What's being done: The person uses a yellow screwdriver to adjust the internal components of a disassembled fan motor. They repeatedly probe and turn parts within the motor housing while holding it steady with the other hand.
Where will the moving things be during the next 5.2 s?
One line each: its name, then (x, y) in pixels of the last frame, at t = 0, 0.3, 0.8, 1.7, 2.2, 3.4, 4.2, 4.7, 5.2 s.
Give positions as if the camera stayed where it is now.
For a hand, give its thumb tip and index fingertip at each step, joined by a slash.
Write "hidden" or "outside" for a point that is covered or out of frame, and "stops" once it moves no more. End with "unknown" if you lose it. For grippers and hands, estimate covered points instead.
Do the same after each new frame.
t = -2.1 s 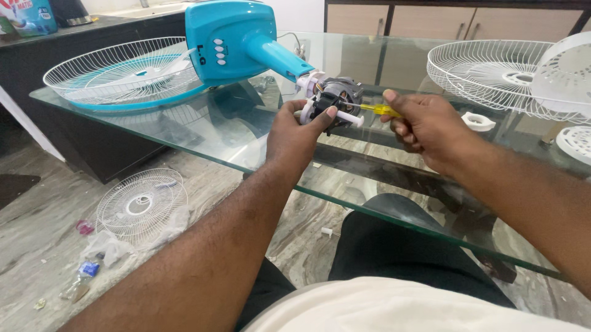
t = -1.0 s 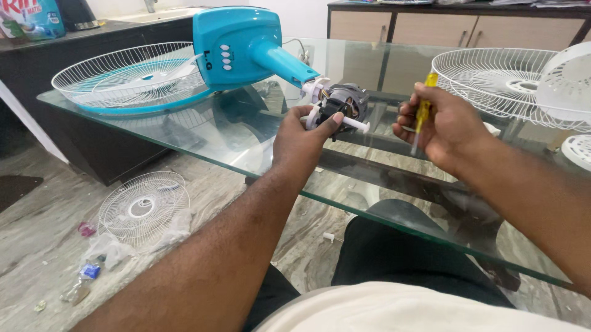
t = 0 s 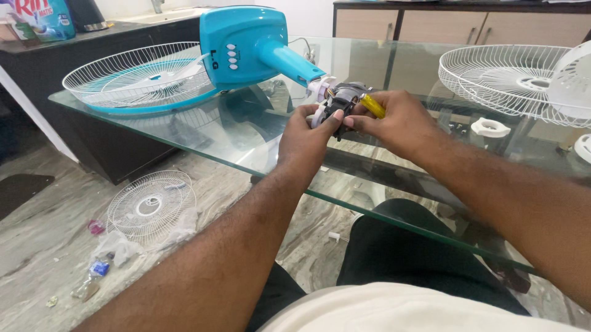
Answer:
yellow screwdriver: (374, 107) (375, 106) (376, 107) (371, 107) (379, 104) (373, 96) (363, 99) (374, 93) (378, 96)
right hand: (347, 126)/(356, 121) (348, 126)/(359, 125) (344, 119)/(356, 113) (339, 124)/(356, 119) (347, 118)/(355, 111) (352, 111)/(356, 109) (352, 112)/(358, 115) (353, 108)/(358, 112) (352, 110)/(355, 110)

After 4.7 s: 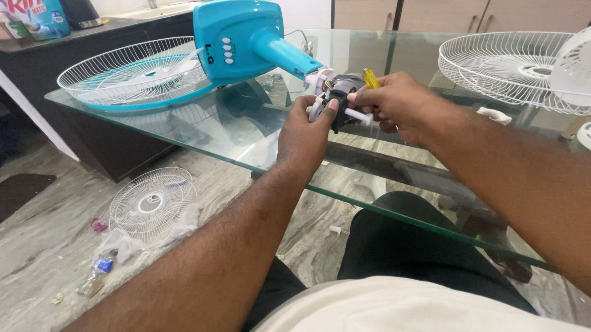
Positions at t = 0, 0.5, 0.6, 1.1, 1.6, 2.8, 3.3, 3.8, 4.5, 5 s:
yellow screwdriver: (373, 83) (377, 86) (376, 86) (363, 96) (364, 90) (396, 109) (394, 110) (392, 105) (389, 104) (386, 104)
left hand: (335, 102)/(319, 103) (335, 103)/(317, 102) (336, 102)/(317, 101) (336, 103)/(316, 103) (338, 103)/(313, 99) (346, 110)/(326, 91) (349, 111)/(328, 90) (342, 103)/(327, 92) stops
right hand: (352, 99)/(357, 103) (351, 101)/(354, 101) (349, 101)/(353, 101) (349, 103)/(356, 98) (348, 102)/(354, 99) (413, 107)/(399, 109) (407, 109)/(395, 110) (403, 111)/(396, 106) (395, 108)/(395, 107) (395, 109)/(397, 110)

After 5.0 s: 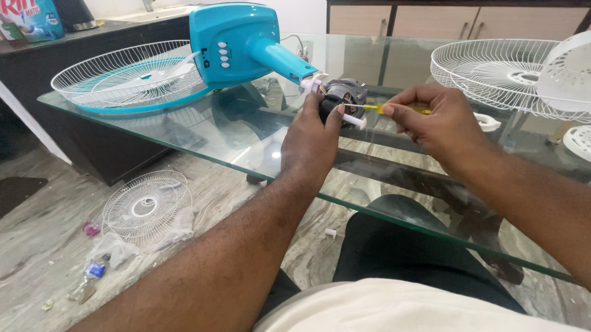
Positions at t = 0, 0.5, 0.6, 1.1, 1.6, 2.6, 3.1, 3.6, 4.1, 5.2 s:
yellow screwdriver: (380, 109) (378, 110) (386, 107) (386, 107) (378, 111) (383, 109) (395, 98) (399, 103) (386, 92) (383, 86)
left hand: (340, 107)/(322, 100) (340, 106)/(321, 100) (340, 106)/(322, 99) (340, 106)/(321, 97) (340, 108)/(322, 95) (335, 108)/(326, 97) (333, 107)/(322, 100) (324, 109)/(309, 99) (329, 109)/(317, 94) (333, 107)/(316, 95)
right hand: (389, 113)/(391, 114) (387, 111)/(389, 118) (387, 117)/(393, 111) (384, 118)/(385, 106) (383, 107)/(383, 110) (394, 107)/(396, 108) (399, 92)/(402, 93) (408, 83)/(405, 99) (397, 75)/(387, 89) (390, 68)/(382, 83)

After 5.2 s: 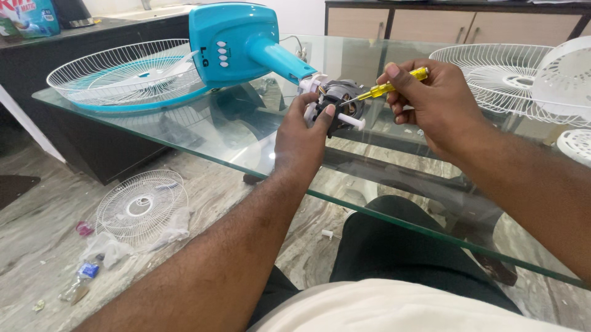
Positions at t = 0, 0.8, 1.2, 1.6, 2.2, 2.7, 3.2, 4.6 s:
yellow screwdriver: (382, 89) (380, 89) (368, 76) (354, 67) (352, 61) (384, 99) (381, 118) (380, 117)
left hand: (332, 108)/(315, 96) (331, 109)/(316, 97) (332, 110)/(316, 97) (334, 112)/(318, 98) (336, 112)/(323, 100) (337, 112)/(322, 99) (334, 113)/(326, 96) (332, 113)/(335, 101)
right hand: (390, 70)/(382, 85) (387, 69)/(381, 84) (363, 60)/(366, 71) (341, 46)/(358, 67) (337, 36)/(353, 58) (396, 103)/(390, 102) (389, 118)/(384, 122) (386, 105)/(386, 132)

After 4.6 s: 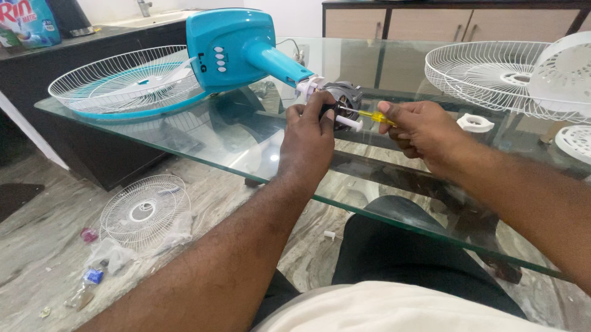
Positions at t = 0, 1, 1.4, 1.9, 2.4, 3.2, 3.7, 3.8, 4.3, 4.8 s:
yellow screwdriver: (378, 117) (381, 112) (380, 108) (383, 106) (384, 102) (383, 112) (380, 114) (378, 112) (380, 117) (382, 115)
right hand: (383, 105)/(384, 131) (398, 91)/(392, 117) (388, 108)/(397, 109) (390, 112)/(397, 107) (386, 107)/(394, 100) (394, 96)/(385, 122) (385, 103)/(383, 126) (383, 110)/(388, 118) (385, 102)/(387, 124) (408, 92)/(391, 118)

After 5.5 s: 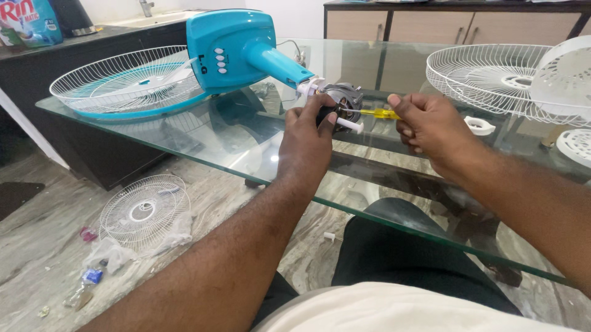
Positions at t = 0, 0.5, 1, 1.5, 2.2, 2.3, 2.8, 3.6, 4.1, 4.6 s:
left hand: (334, 117)/(333, 104) (334, 116)/(333, 105) (333, 117)/(333, 105) (333, 117)/(333, 106) (336, 117)/(334, 104) (336, 117)/(334, 103) (336, 118)/(334, 105) (337, 117)/(334, 105) (336, 116)/(316, 101) (336, 114)/(319, 102)
right hand: (391, 97)/(395, 116) (395, 99)/(390, 123) (390, 100)/(388, 121) (384, 107)/(388, 120) (386, 114)/(394, 113) (393, 97)/(387, 117) (391, 93)/(385, 116) (387, 116)/(396, 113) (392, 103)/(395, 117) (384, 120)/(391, 110)

